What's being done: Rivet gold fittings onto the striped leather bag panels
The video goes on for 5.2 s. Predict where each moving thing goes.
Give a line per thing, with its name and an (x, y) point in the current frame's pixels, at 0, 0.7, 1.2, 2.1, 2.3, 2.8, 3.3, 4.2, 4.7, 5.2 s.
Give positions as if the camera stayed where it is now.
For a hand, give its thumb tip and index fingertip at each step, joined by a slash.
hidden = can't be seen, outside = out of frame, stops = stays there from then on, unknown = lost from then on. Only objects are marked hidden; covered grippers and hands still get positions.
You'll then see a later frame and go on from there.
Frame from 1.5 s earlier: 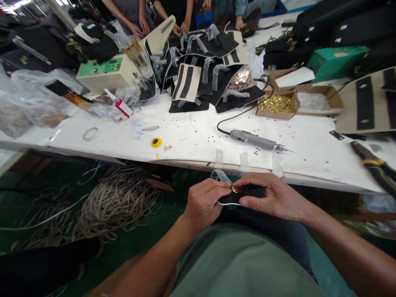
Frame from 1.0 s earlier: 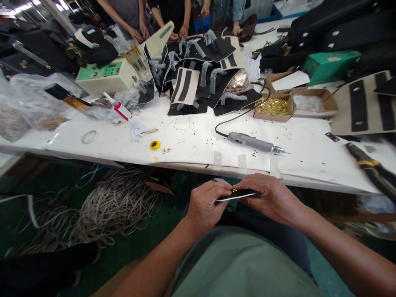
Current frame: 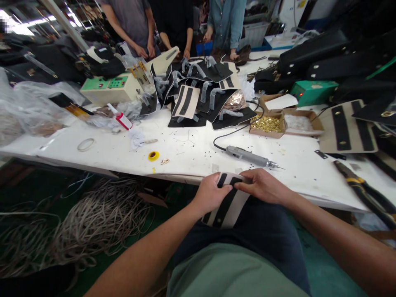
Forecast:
striped leather bag panel: (226, 202) (222, 205) (222, 205) (223, 204) (221, 203) (223, 199) (223, 203) (233, 181) (229, 192) (223, 205)
left hand: (230, 187)/(231, 184) (229, 178)/(228, 175) (230, 177)/(228, 172) (232, 178)/(232, 171) (230, 176)/(232, 170) (229, 175)/(231, 170) (230, 178)/(231, 171) (235, 187)/(232, 177) unknown
right hand: (237, 185)/(243, 191) (233, 173)/(238, 178) (234, 172)/(238, 175) (234, 171)/(234, 166) (240, 170)/(241, 163) (286, 153)/(284, 152) (283, 154)/(284, 156) unknown

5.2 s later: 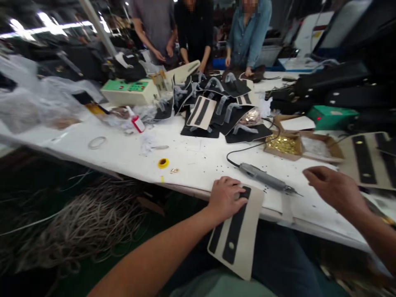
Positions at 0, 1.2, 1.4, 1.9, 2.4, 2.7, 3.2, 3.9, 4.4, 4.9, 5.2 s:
grey electric screwdriver: (265, 178) (265, 178) (265, 178) (265, 178) (265, 178) (261, 175) (286, 168) (273, 171) (272, 171) (268, 173) (257, 171)
right hand: (307, 174)/(306, 176) (247, 193)/(249, 195) (247, 194)/(249, 197) (248, 194)/(249, 196) (252, 188)/(252, 194) (263, 183)/(265, 172) (270, 172)/(270, 172) (248, 172)/(253, 179) (247, 173)/(252, 183) (243, 176)/(247, 183) (238, 176)/(244, 183)

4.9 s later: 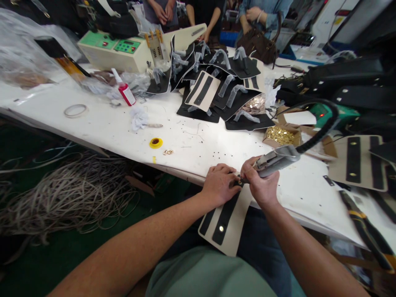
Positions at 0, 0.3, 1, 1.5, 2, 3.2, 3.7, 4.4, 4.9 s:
striped leather bag panel: (225, 217) (224, 217) (224, 218) (225, 217) (226, 216) (230, 214) (231, 206) (232, 195) (236, 187)
grey electric screwdriver: (270, 163) (259, 160) (266, 163) (268, 164) (280, 149) (266, 164) stops
left hand: (241, 188)/(239, 182) (240, 188)/(239, 181) (240, 189)/(240, 181) (240, 189)/(239, 181) (240, 189)/(241, 181) (240, 204)/(232, 175) unknown
right hand: (243, 164)/(245, 171) (237, 164)/(242, 172) (242, 164)/(245, 173) (243, 165)/(247, 175) (259, 149)/(259, 159) unknown

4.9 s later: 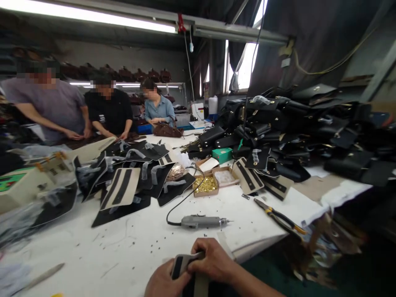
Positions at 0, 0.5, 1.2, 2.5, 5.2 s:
striped leather bag panel: (188, 279) (189, 278) outside outside outside
left hand: (188, 270)/(189, 267) (189, 271)/(191, 267) outside outside outside/(183, 295)
right hand: (193, 272)/(196, 261) (192, 274)/(194, 262) (196, 248)/(196, 254) (166, 216)/(174, 199) (198, 236)/(197, 227)

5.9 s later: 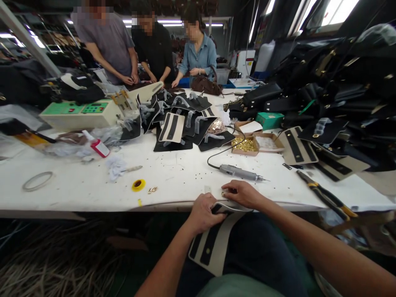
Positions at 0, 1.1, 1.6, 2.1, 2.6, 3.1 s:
striped leather bag panel: (214, 239) (236, 235) (250, 259) (254, 264) (257, 265) (256, 266)
small gold fitting: (224, 194) (234, 220) (244, 238) (248, 243) (248, 239) (247, 238)
left hand: (224, 216)/(216, 216) (229, 236)/(236, 232) (239, 259)/(245, 250) (242, 260)/(249, 254) (243, 265)/(251, 256) (244, 268)/(252, 257)
right hand: (225, 194)/(222, 190) (235, 223)/(233, 224) (247, 242)/(244, 244) (249, 247)/(249, 248) (248, 243)/(248, 247) (251, 247)/(243, 248)

